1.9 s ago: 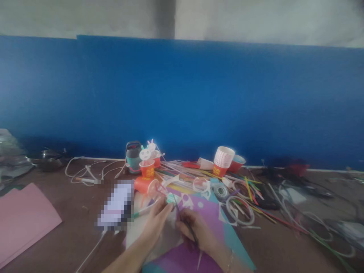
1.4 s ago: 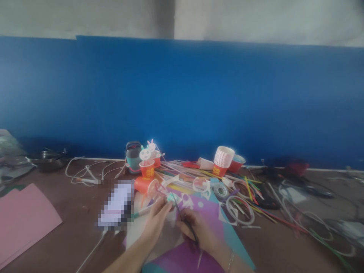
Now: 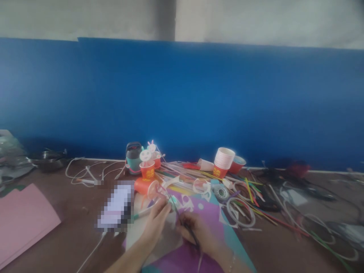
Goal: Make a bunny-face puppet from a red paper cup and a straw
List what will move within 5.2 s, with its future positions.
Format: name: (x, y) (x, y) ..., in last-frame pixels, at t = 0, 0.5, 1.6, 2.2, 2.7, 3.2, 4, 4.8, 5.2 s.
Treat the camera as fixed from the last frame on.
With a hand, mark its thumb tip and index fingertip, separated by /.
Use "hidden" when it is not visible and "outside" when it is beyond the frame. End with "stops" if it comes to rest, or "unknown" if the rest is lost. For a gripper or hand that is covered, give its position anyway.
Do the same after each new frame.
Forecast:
black-handled scissors: (184, 223) (184, 223) (184, 223) (184, 223) (184, 223) (184, 223) (190, 215) (194, 211) (193, 223)
small white and green paper cutout: (172, 202) (172, 202) (173, 204) (173, 204) (173, 205) (174, 205) (176, 206) (174, 210) (173, 206)
left hand: (172, 205)/(172, 207) (173, 204)/(173, 207) (174, 207)/(173, 214) (172, 207)/(171, 213) (172, 208)/(170, 212) (172, 208)/(170, 211) (176, 208)/(173, 216) (175, 212)/(173, 221) (175, 215)/(179, 211)
right hand: (175, 229)/(180, 231) (176, 229)/(181, 232) (178, 229)/(180, 232) (179, 229)/(179, 233) (178, 229)/(180, 232) (178, 231)/(180, 232) (180, 212)/(184, 217) (186, 212)/(188, 216) (185, 222)/(187, 223)

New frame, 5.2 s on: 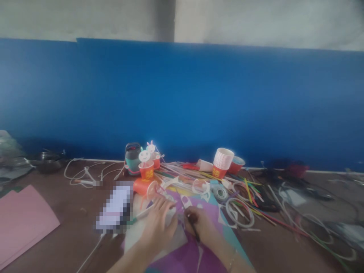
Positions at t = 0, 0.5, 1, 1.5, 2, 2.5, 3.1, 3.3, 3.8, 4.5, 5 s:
black-handled scissors: (192, 223) (193, 213) (182, 223) stops
left hand: (174, 216)/(178, 211) (174, 206)/(172, 211) (174, 206)/(172, 213) (175, 206)/(171, 214) (175, 206)/(171, 214) (175, 207)/(171, 212) (175, 207)/(171, 212) (174, 206)/(171, 212) (174, 207)/(171, 211) (174, 207)/(169, 212) (173, 207)/(169, 213)
right hand: (184, 222)/(186, 223) (181, 213)/(185, 213) (171, 228)/(177, 229) (170, 228)/(177, 229) (170, 228)/(177, 229) (172, 225)/(178, 229) stops

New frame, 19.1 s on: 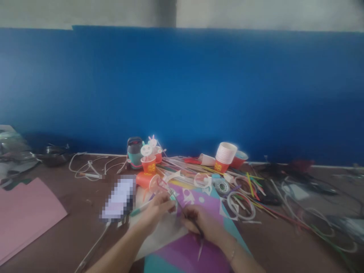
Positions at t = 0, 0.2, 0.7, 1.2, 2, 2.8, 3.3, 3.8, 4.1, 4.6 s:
black-handled scissors: (187, 216) (186, 217) (186, 217) (186, 218) (186, 216) (191, 211) (191, 209) (193, 207) (198, 207) (202, 202)
small white and green paper cutout: (173, 198) (173, 198) (173, 200) (173, 201) (173, 201) (176, 201) (176, 197) (181, 209) (176, 200) (173, 197)
left hand: (176, 203)/(172, 207) (175, 204)/(172, 208) (175, 207)/(173, 210) (175, 207)/(172, 211) (177, 207)/(172, 211) (178, 207)/(177, 210) (176, 203)/(174, 209) (179, 214)/(180, 216) (177, 205)/(175, 207) (175, 198)/(172, 201)
right hand: (180, 222)/(185, 224) (180, 222)/(184, 224) (181, 223)/(184, 225) (181, 225)/(184, 225) (183, 223)/(184, 226) (183, 211)/(188, 216) (181, 208)/(184, 211) (185, 203)/(186, 209) (188, 200)/(191, 198) (196, 198)/(198, 199)

